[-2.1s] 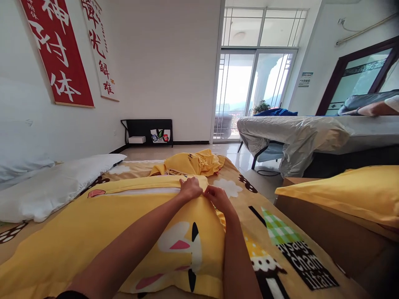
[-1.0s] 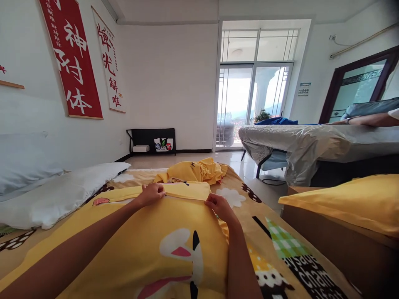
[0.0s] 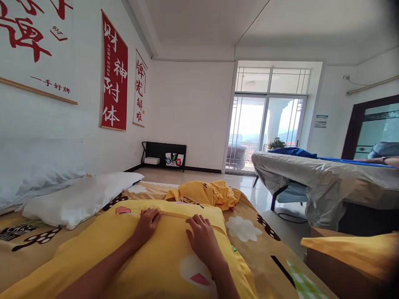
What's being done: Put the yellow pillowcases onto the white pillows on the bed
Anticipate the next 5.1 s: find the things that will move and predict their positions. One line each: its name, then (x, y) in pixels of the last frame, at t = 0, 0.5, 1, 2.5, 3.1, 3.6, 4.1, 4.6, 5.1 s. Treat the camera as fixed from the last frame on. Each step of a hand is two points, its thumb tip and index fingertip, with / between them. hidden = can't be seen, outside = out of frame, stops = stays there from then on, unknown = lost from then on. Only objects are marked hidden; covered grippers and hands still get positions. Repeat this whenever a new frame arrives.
pillow in yellow pillowcase: (156, 253) (141, 249) (145, 253) (145, 254) (141, 249) (143, 250) (145, 250) (138, 252) (138, 249)
left hand: (160, 212)/(159, 219) (159, 218)/(162, 220) (160, 220)/(162, 225) (151, 211)/(150, 218) (122, 208)/(123, 213) (117, 210)/(118, 215) (126, 209)/(125, 212) (121, 213)/(120, 215) (119, 214)/(121, 216)
right hand: (191, 230)/(186, 225) (165, 216)/(161, 213) (166, 216)/(161, 217) (172, 213)/(168, 216) (173, 211)/(173, 215) (172, 211)/(173, 214) (172, 211)/(173, 215) (164, 217)/(165, 216) (178, 218)/(177, 216)

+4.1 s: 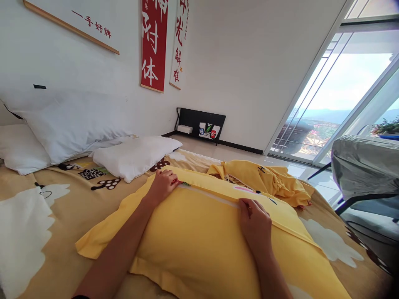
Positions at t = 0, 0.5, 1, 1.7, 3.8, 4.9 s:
pillow in yellow pillowcase: (206, 235) (197, 234) (198, 230) (199, 231) (201, 226) (296, 209)
left hand: (180, 181)/(177, 184) (173, 184)/(172, 185) (172, 184)/(174, 187) (173, 183)/(174, 185) (155, 179)/(154, 186) (102, 112)/(120, 134)
right hand: (242, 201)/(238, 203) (230, 205)/(227, 201) (248, 212)/(243, 206) (299, 238)/(300, 237) (317, 254)/(306, 262) unknown

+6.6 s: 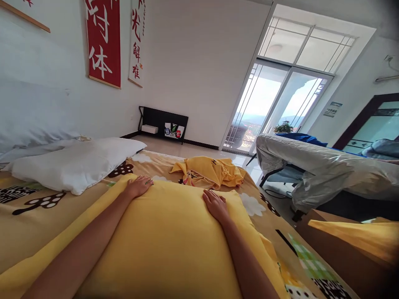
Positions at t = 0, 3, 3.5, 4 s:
pillow in yellow pillowcase: (165, 241) hidden (177, 262) (176, 249)
right hand: (204, 198)/(202, 193) (339, 291)/(335, 294) (239, 152)/(240, 144) (219, 200)/(217, 198)

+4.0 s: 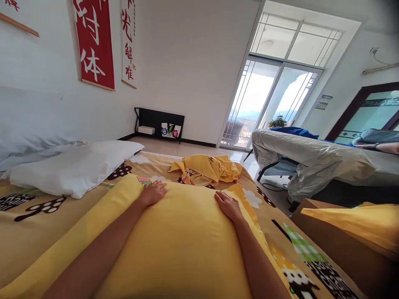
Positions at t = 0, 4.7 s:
pillow in yellow pillowcase: (178, 241) outside
yellow rabbit-print pillowcase: (203, 169) (206, 248)
left hand: (167, 188)/(166, 184) (177, 292)/(184, 279)
right hand: (217, 193)/(215, 192) outside/(223, 293)

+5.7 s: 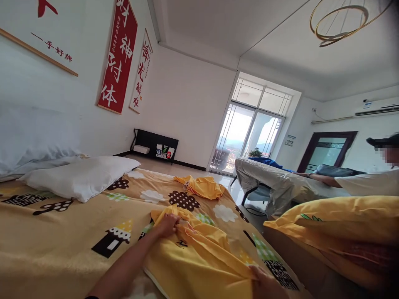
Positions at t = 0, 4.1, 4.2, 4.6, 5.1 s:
yellow rabbit-print pillowcase: (199, 257) (172, 230) (171, 227) (172, 226) (171, 245)
left hand: (174, 230)/(177, 228) (99, 214)/(90, 222) (99, 215)/(89, 222) (91, 213)/(90, 212) (155, 233)/(161, 223)
right hand: (253, 279)/(239, 269) (241, 261)/(248, 257) (241, 261)/(248, 260) (256, 258)/(253, 253) (204, 243)/(203, 230)

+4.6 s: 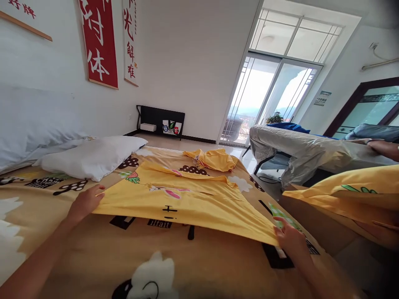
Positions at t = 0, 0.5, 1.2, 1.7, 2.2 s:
yellow rabbit-print pillowcase: (184, 199) (185, 216) (182, 221) (180, 220) (178, 218)
left hand: (103, 192)/(104, 190) (168, 207)/(173, 197) unknown
right hand: (274, 226)/(270, 221) (218, 215)/(217, 202) (259, 262)/(267, 251) (223, 241)/(225, 227) (190, 197)/(190, 191)

